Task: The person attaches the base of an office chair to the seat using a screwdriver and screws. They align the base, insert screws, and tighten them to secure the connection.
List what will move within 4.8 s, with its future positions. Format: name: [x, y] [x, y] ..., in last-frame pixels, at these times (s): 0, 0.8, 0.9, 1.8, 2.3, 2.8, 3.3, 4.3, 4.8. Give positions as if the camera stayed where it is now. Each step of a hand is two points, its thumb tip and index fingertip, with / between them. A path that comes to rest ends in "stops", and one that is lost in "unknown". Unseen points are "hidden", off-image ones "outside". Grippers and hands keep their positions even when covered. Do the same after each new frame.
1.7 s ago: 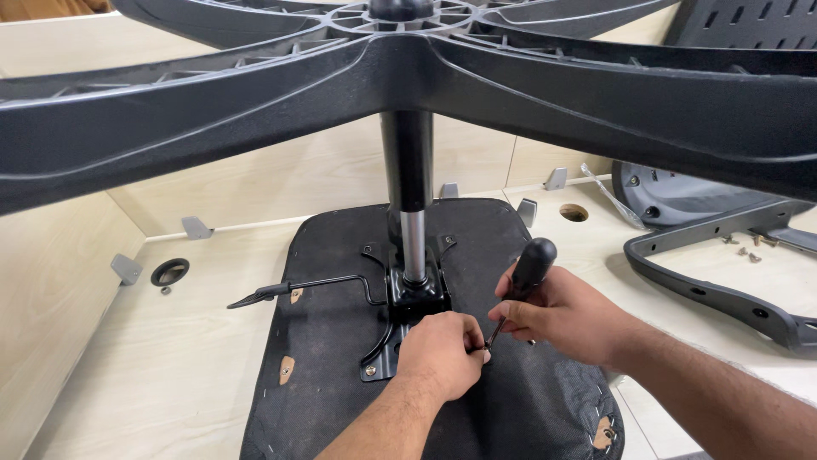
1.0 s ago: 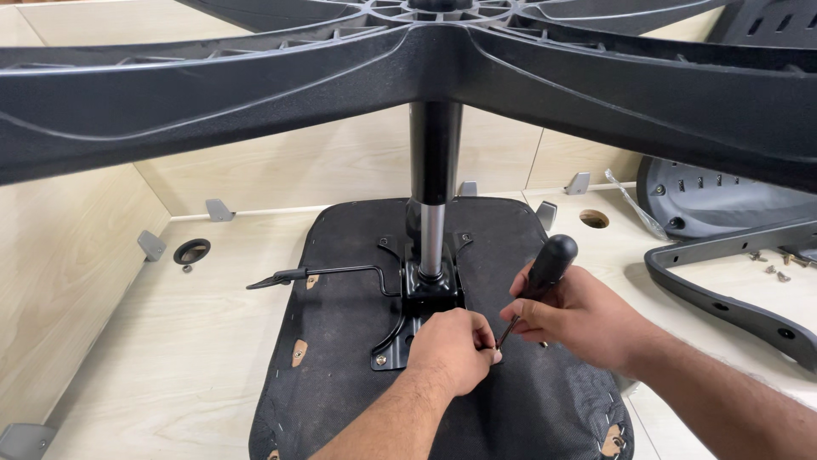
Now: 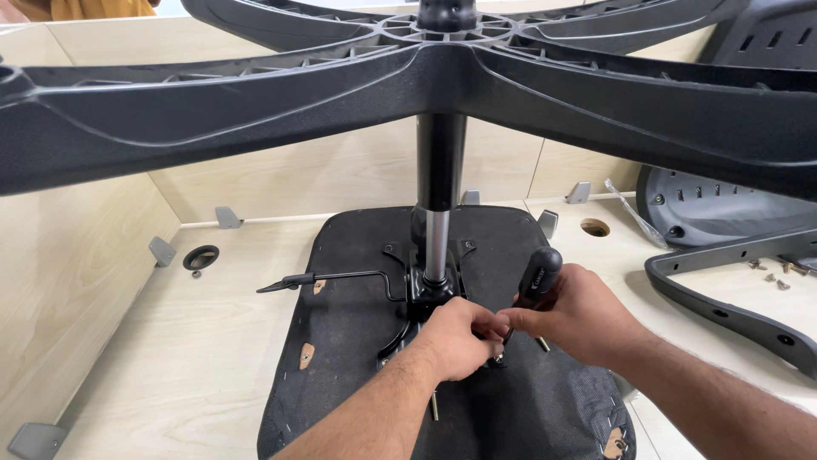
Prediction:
left hand: [500, 347]/[505, 333] [498, 339]/[506, 342] [487, 340]/[508, 339] [501, 354]/[501, 357] [496, 358]/[500, 351] stops
right hand: [500, 319]/[523, 324] [515, 298]/[503, 270] [518, 297]/[511, 277] [512, 308]/[504, 280] [502, 302]/[519, 291] [525, 296]/[503, 258] [505, 290]/[513, 268] [506, 285]/[507, 265] [496, 291]/[491, 242]

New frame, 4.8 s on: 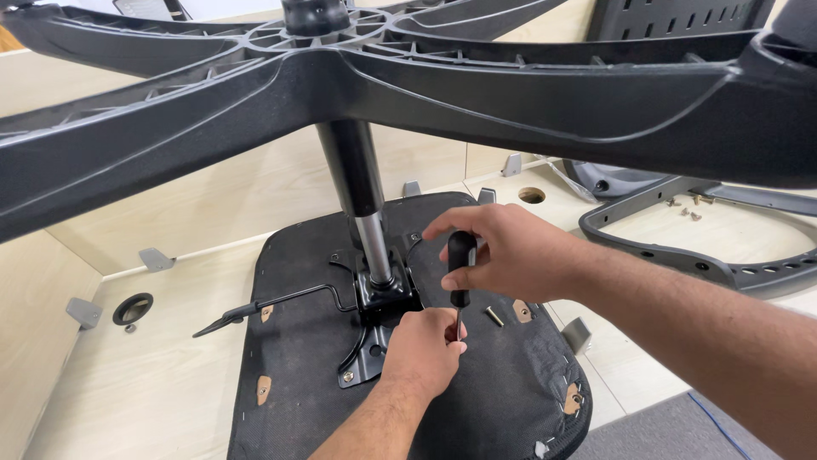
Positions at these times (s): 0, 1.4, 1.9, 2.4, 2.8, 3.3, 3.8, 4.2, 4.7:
right hand: [437, 287]/[425, 238] [433, 284]/[419, 256] [458, 270]/[440, 255] [462, 270]/[458, 259] [466, 277]/[461, 262] [460, 281]/[455, 261] [440, 280]/[483, 267] [447, 283]/[434, 257] [439, 286]/[451, 265]

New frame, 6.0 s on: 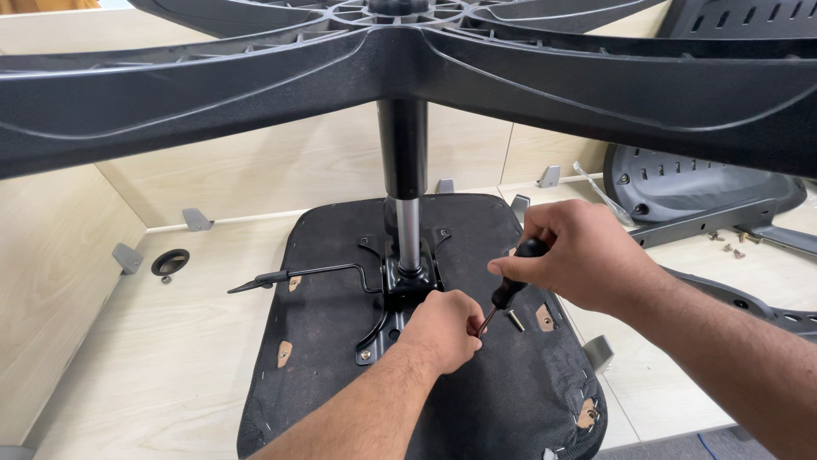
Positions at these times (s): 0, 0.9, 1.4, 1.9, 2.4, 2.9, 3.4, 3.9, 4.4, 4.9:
black-handled screwdriver: [511, 286] [506, 284] [496, 284] [496, 285] [499, 284] [501, 275] [504, 267] [493, 274] [497, 276] [493, 287]
left hand: [475, 342]/[477, 338] [478, 347]/[476, 337] [472, 340]/[477, 340] [475, 338]/[477, 336] [468, 329]/[483, 324] [519, 293]/[505, 281] [524, 291]/[501, 273] [507, 289]/[502, 277] [519, 291]/[500, 262] [501, 294]/[504, 273]
right hand: [492, 269]/[542, 273] [491, 265]/[539, 269] [473, 264]/[523, 267] [478, 266]/[520, 271] [484, 263]/[522, 269] [467, 255]/[517, 266] [501, 259]/[513, 243] [509, 261]/[493, 234] [495, 266]/[521, 252] [494, 284]/[486, 256]

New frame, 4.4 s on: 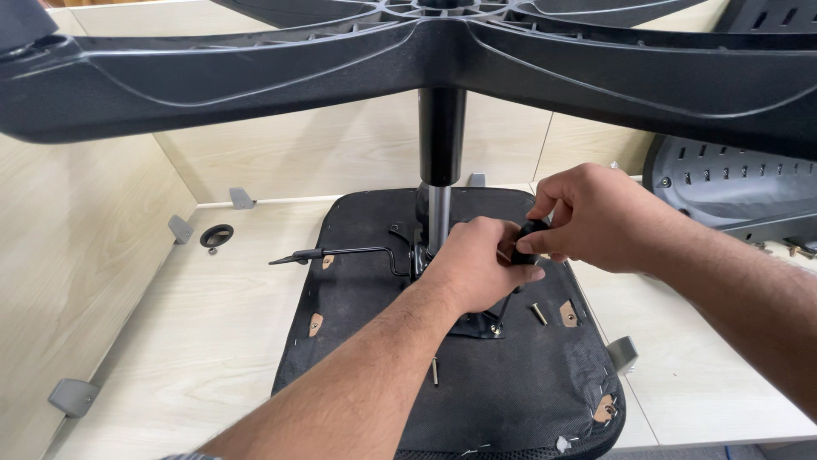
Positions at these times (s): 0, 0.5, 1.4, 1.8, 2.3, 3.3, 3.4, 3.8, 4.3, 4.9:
left hand: [541, 274]/[524, 247] [523, 275]/[528, 257] [536, 276]/[531, 273] [546, 280]/[527, 266] [530, 264]/[526, 247] [545, 274]/[522, 242] [549, 274]/[529, 247] [535, 264]/[531, 255] [548, 265]/[537, 253] [552, 263]/[534, 245]
right hand: [519, 248]/[546, 237] [517, 264]/[511, 238] [529, 262]/[519, 240] [508, 256]/[535, 247] [531, 247]/[524, 224] [511, 246]/[534, 227] [511, 243]/[540, 233] [528, 243]/[514, 218] [517, 246]/[573, 240] [523, 240]/[550, 232]

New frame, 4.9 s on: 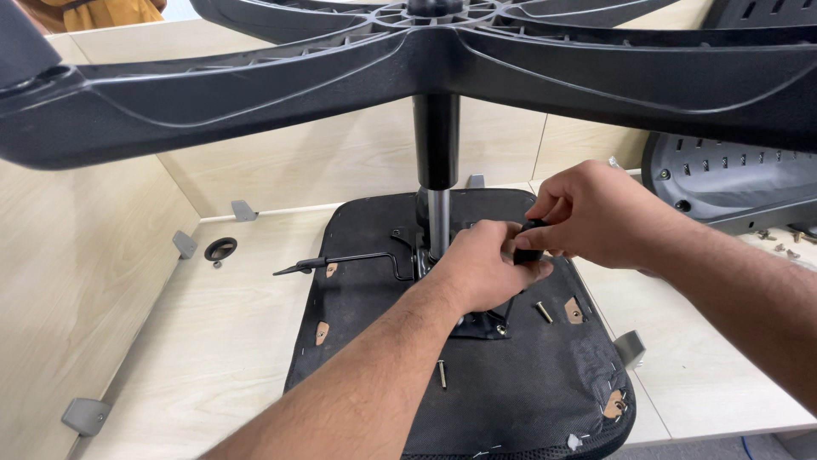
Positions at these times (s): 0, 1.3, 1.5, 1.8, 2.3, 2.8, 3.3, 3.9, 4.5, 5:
left hand: [549, 267]/[531, 249] [526, 261]/[529, 239] [532, 272]/[525, 252] [544, 271]/[528, 256] [540, 266]/[523, 233] [557, 275]/[543, 248] [548, 265]/[524, 231] [534, 249]/[520, 242] [545, 258]/[527, 238] [544, 257]/[528, 238]
right hand: [519, 245]/[546, 235] [514, 249]/[503, 229] [514, 247]/[535, 237] [502, 246]/[545, 243] [520, 250]/[532, 232] [516, 249]/[566, 252] [519, 243]/[527, 229] [514, 246]/[512, 213] [514, 247]/[558, 244] [520, 242]/[553, 236]

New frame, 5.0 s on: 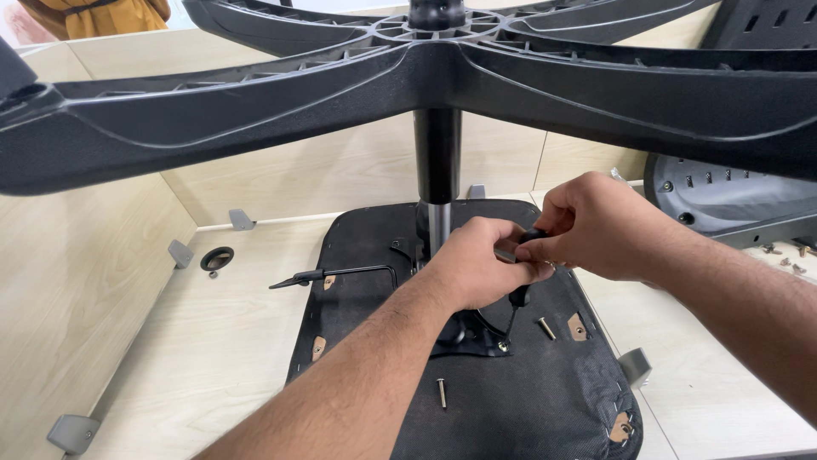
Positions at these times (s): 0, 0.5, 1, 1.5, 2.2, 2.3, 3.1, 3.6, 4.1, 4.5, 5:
left hand: [547, 273]/[530, 252] [530, 262]/[525, 238] [547, 272]/[527, 232] [553, 288]/[529, 237] [538, 282]/[512, 255] [534, 280]/[512, 268] [525, 288]/[508, 278] [528, 288]/[517, 258] [541, 289]/[519, 258] [550, 297]/[520, 275] [546, 282]/[521, 261]
right hand: [522, 257]/[556, 250] [525, 255]/[525, 232] [520, 258]/[569, 250] [515, 261]/[561, 259] [518, 262]/[532, 246] [519, 268]/[532, 246] [496, 272]/[500, 232] [520, 262]/[519, 247] [529, 273]/[521, 258] [535, 274]/[516, 262] [517, 265]/[520, 248]

